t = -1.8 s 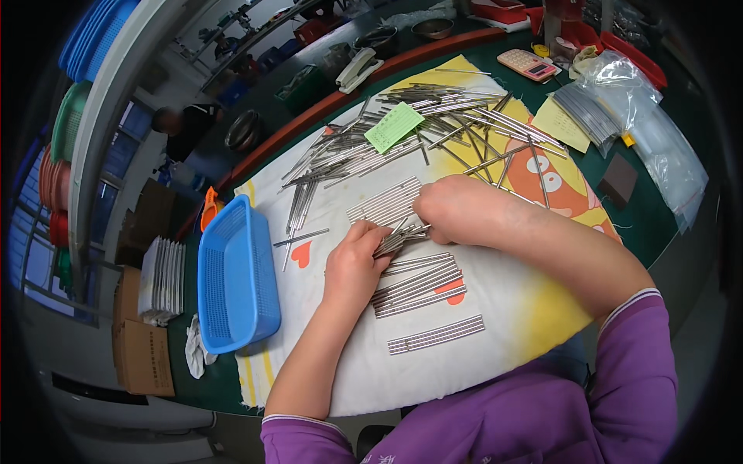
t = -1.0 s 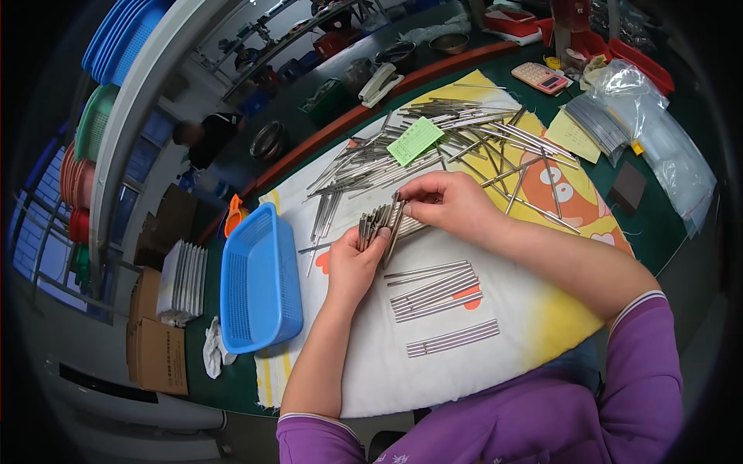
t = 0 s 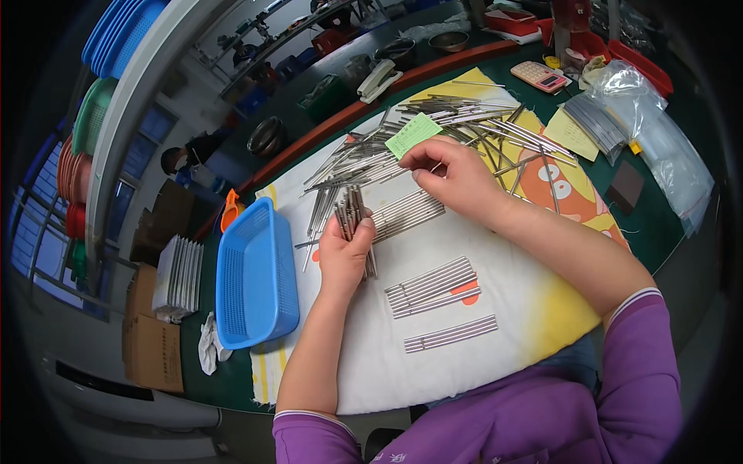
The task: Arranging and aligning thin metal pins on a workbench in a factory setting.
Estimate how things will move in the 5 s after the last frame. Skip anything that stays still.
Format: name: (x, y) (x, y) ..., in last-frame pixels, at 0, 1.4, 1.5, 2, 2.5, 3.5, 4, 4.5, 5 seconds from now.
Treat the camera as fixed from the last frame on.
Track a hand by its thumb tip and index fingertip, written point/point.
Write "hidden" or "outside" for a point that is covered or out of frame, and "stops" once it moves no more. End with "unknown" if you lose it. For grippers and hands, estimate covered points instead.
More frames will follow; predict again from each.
bundle of thin metal pins: (353, 218) (375, 235) (364, 231) (338, 229) (341, 229) (344, 228) (331, 232) (322, 233) (323, 232)
left hand: (370, 217)/(368, 214) (385, 228)/(384, 211) (383, 226)/(380, 212) (351, 218)/(353, 215) (358, 219)/(356, 217) (363, 215)/(360, 211) (338, 216)/(337, 213) (310, 214)/(310, 215) (312, 213)/(312, 212)
right hand: (418, 177)/(406, 169) (401, 212)/(396, 200) (412, 198)/(403, 188) (447, 194)/(439, 195) (439, 197)/(439, 190) (419, 193)/(420, 182) (408, 208)/(396, 190) (465, 317)/(407, 245) (468, 302)/(408, 240)

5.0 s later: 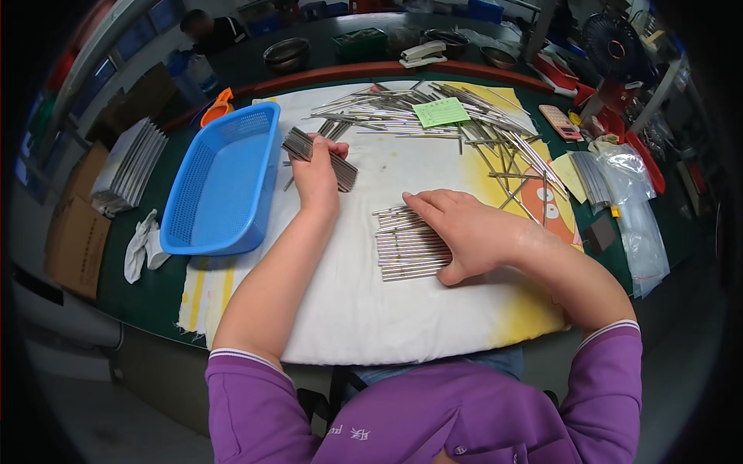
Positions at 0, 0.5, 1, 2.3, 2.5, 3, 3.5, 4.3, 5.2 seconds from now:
small batch of metal pins: (420, 245) (419, 239) hidden (417, 234) (417, 234) (417, 234) (417, 234) (416, 236) (419, 264)
thin metal pin: hidden hidden hidden (407, 205) (407, 204) (480, 78) (506, 106) hidden hidden
left hand: (319, 135)/(318, 136) (316, 138)/(315, 139) (317, 139)/(315, 140) (318, 137)/(317, 139) (317, 138)/(316, 139) (314, 143)/(311, 143) (316, 142)/(313, 143) (324, 134)/(322, 135) (341, 136)/(339, 133)
right hand: (446, 275)/(411, 197) (429, 268)/(422, 194) unknown

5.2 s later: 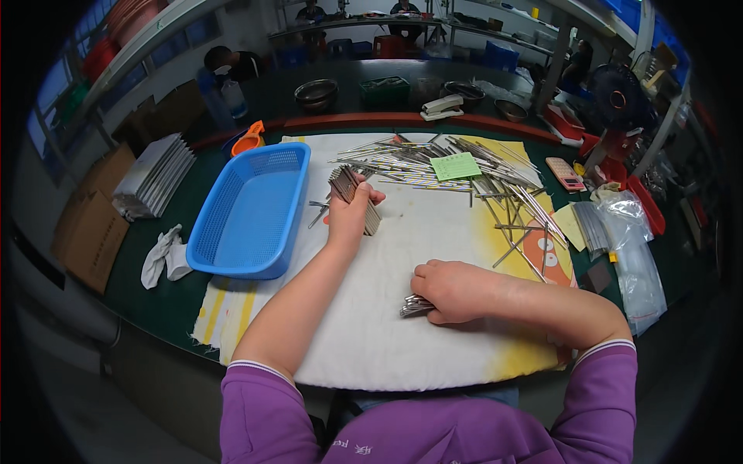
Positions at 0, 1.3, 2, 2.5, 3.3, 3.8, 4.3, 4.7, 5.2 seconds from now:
bundle of thin metal pins: (354, 197) (428, 225) (430, 250) (422, 259) (420, 258) (423, 255) stops
thin metal pin: hidden hidden hidden hidden (463, 249) (459, 245) (473, 237) (525, 178) (461, 223)
left hand: (364, 182)/(362, 179) (428, 247)/(432, 233) (439, 283)/(439, 250) (444, 281)/(443, 259) (443, 280)/(447, 263) (445, 279)/(446, 262) (444, 280)/(448, 262) (446, 276)/(446, 264) (447, 274)/(445, 265)
right hand: (435, 310)/(426, 293) (426, 229)/(419, 201) (411, 274)/(413, 248) (429, 284)/(416, 228) (463, 254)/(460, 243) (464, 249)/(463, 239) (481, 235)/(484, 222) (557, 146)/(557, 129) (456, 217)/(450, 208)

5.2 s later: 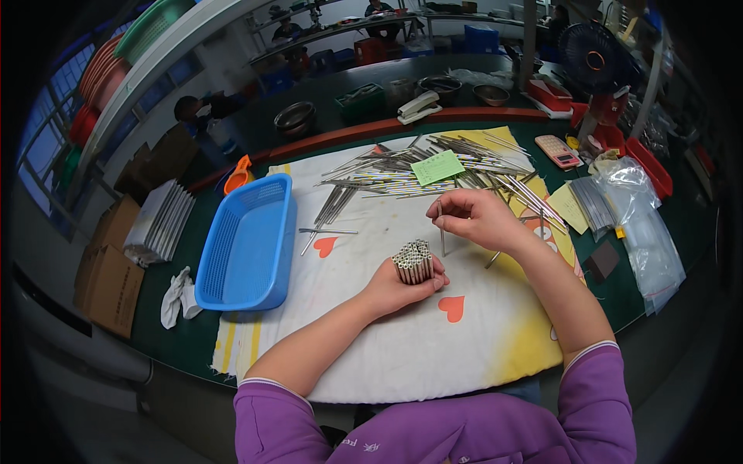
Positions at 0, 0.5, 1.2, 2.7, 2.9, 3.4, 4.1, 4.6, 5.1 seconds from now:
thin metal pin: (441, 230) (441, 216) (500, 139) (510, 140) stops
left hand: (438, 281)/(436, 272) (435, 282)/(431, 272) (430, 292)/(430, 282) (433, 295)/(433, 275) (433, 301)/(433, 280) (434, 304)/(434, 279) (437, 302)/(437, 283) (439, 298)/(440, 279) (433, 298)/(437, 280)
right hand: (439, 223)/(432, 215) (443, 230)/(434, 227) (513, 144)/(511, 139) (399, 290)/(395, 275) (399, 294)/(394, 279) (406, 297)/(401, 284) (406, 292)/(399, 279) (401, 288)/(400, 272) (398, 288)/(398, 275)

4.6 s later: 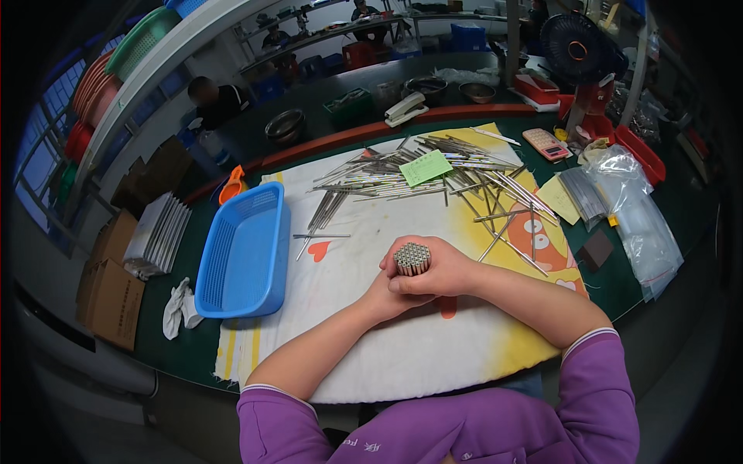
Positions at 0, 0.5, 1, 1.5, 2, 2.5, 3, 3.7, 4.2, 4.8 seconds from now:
bundle of thin metal pins: (412, 260) (410, 264) (411, 264) (403, 261) (438, 218) (403, 282) (398, 272) (400, 277) (402, 287) (389, 299)
left hand: (434, 297)/(434, 277) (428, 297)/(430, 279) (430, 298)/(429, 278) (423, 254)/(423, 264) (340, 223)/(401, 221) (433, 288)/(391, 217) (429, 285)/(423, 263) (433, 289)/(418, 271) (429, 288)/(417, 277) (423, 299)/(411, 287)
right hand: (394, 288)/(392, 273) (391, 289)/(390, 276) (392, 289)/(390, 277) (428, 220)/(403, 191) (405, 252)/(411, 244) (393, 319)/(377, 292) (389, 313)/(378, 288) (394, 318)/(380, 293) (391, 318)/(375, 296) (387, 326)/(369, 306)

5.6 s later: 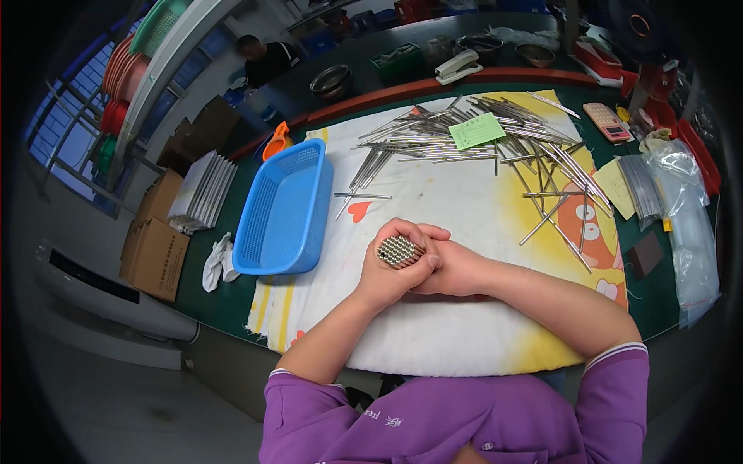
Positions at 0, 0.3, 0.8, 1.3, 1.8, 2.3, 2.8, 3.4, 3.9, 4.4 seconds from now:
bundle of thin metal pins: (399, 252) (403, 251) (440, 247) (424, 222) (347, 260) (351, 254) (361, 263) (367, 274) (381, 279) (399, 288)
left hand: (437, 256)/(418, 245) (437, 259)/(423, 242) (471, 260)/(456, 238) (455, 239)/(455, 229) (368, 241)/(366, 248) (372, 257)/(340, 248) (388, 278)/(344, 254) (413, 299)/(388, 261) (351, 284)/(333, 256) (390, 308)/(360, 273)
right hand: (410, 288)/(399, 268) (411, 288)/(400, 265) (428, 275)/(418, 254) (419, 269)/(418, 244) (411, 265)/(418, 238) (417, 264)/(421, 240) (421, 269)/(420, 241) (427, 281)/(400, 257) (428, 320)/(399, 286) (477, 334)/(441, 302)

